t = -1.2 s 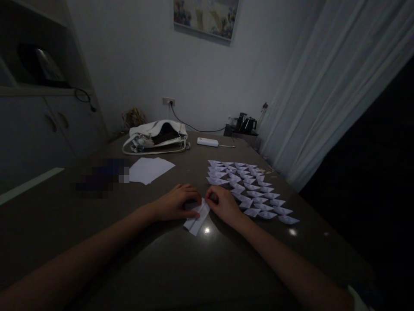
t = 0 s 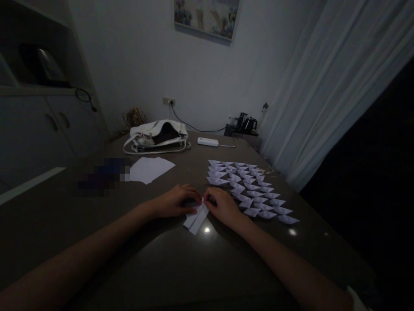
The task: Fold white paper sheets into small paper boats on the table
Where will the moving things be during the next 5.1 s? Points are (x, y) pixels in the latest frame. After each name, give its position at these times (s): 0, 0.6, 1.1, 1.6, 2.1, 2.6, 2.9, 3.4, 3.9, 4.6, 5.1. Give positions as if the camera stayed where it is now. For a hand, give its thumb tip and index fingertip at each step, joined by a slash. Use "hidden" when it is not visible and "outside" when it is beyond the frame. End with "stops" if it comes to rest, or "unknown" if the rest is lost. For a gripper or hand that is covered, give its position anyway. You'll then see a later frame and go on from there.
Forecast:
right hand: (209, 201)/(205, 202) (206, 207)/(203, 207) (201, 214)/(200, 211) (205, 209)/(203, 207) (201, 217)/(196, 215) (199, 218)/(195, 216) (191, 224)/(193, 220) (198, 217)/(196, 215) (202, 202)/(203, 203) (214, 197)/(210, 196) (212, 200)/(207, 199)

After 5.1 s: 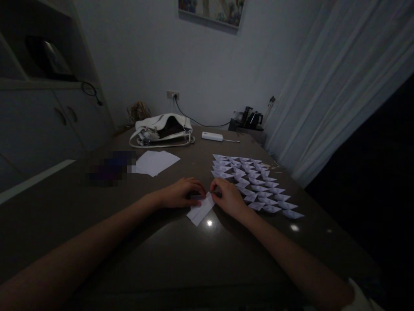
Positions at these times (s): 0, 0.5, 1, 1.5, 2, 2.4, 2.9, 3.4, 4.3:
folded white paper sheet: (201, 208) (202, 208) (199, 211) (197, 211) (195, 212) (197, 207) (202, 201) (204, 189) (207, 186)
left hand: (201, 205)/(206, 199) (202, 205)/(207, 199) (202, 205)/(206, 199) (200, 203)/(207, 198) (199, 203)/(207, 202) (196, 197)/(193, 195) (195, 200)/(192, 197) (197, 187)/(195, 188) (199, 187)/(195, 185)
right hand: (217, 193)/(211, 192) (219, 192)/(214, 191) (207, 204)/(205, 201) (193, 216)/(198, 211) (190, 221)/(195, 216) (205, 206)/(202, 194) (210, 200)/(206, 196) (211, 191)/(211, 179) (215, 182)/(216, 179)

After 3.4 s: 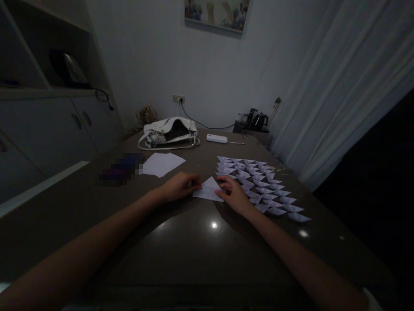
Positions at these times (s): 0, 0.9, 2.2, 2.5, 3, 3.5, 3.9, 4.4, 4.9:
left hand: (201, 188)/(199, 189) (203, 188)/(200, 186) (209, 202)/(216, 183) (206, 198)/(215, 182) (207, 197)/(214, 182) (209, 195)/(214, 187) (210, 194)/(214, 192) (211, 192)/(214, 196) (211, 190)/(213, 199)
right hand: (215, 192)/(215, 180) (219, 183)/(220, 180) (216, 185)/(216, 180) (214, 188)/(214, 180) (212, 191)/(211, 180) (215, 187)/(214, 181) stops

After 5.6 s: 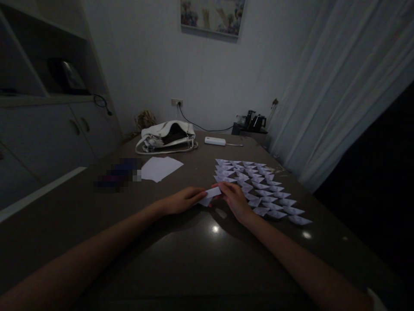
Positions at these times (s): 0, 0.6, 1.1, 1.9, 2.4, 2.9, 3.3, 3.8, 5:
folded white paper sheet: (209, 195) (209, 194) (209, 194) (208, 194) (208, 194) (208, 194) (208, 194) (208, 195) (201, 205)
left hand: (208, 194)/(212, 197) (208, 193)/(211, 197) (208, 193)/(210, 199) (209, 193)/(210, 198) (208, 193)/(211, 199) (208, 193)/(210, 199) (208, 193)/(211, 199) (209, 195)/(210, 201) (212, 196)/(208, 208)
right hand: (218, 184)/(213, 187) (217, 185)/(214, 186) (218, 186)/(214, 187) (216, 186)/(214, 186) (216, 186)/(214, 186) (216, 186)/(214, 186) (216, 187)/(214, 186) (216, 187)/(214, 187) (211, 192)/(210, 195)

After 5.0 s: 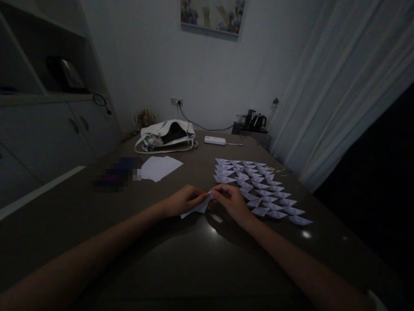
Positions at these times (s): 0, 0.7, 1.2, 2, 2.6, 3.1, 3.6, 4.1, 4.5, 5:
folded white paper sheet: (201, 205) (198, 210) (198, 211) (212, 194) (216, 189) (217, 187) (216, 184) (195, 192) (197, 207) (198, 216)
left hand: (211, 196)/(208, 208) (213, 197)/(200, 210) (214, 197)/(202, 209) (209, 192)/(207, 200) (207, 189)/(208, 194) (207, 189)/(210, 189) (204, 185)/(207, 181) (200, 176)/(198, 178) (203, 193)/(204, 189) (200, 211)/(205, 202)
right hand: (210, 192)/(209, 195) (209, 194)/(207, 197) (211, 193)/(210, 197) (221, 182)/(221, 184) (227, 178)/(226, 180) (229, 177)/(228, 178) (230, 176)/(229, 177) (206, 208)/(206, 207) stops

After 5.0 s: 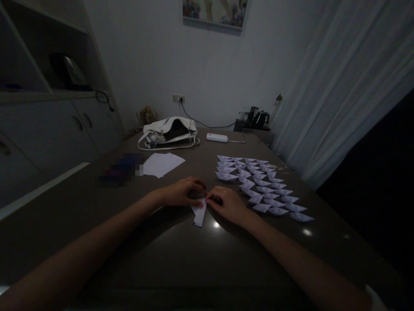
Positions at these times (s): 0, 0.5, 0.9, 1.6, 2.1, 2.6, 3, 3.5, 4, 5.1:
left hand: (202, 207)/(207, 198) (201, 213)/(207, 196) (201, 213)/(207, 196) (202, 213)/(208, 197) (201, 213)/(207, 197) (201, 213)/(207, 197) (201, 214)/(206, 197) (199, 224)/(209, 200) stops
right hand: (208, 201)/(206, 202) (208, 204)/(207, 204) (203, 214)/(204, 216) (202, 221)/(202, 222) (203, 216)/(203, 217) (207, 209)/(207, 210) (209, 199)/(209, 200) (209, 211)/(209, 210) (210, 200)/(211, 201) (212, 200)/(213, 199)

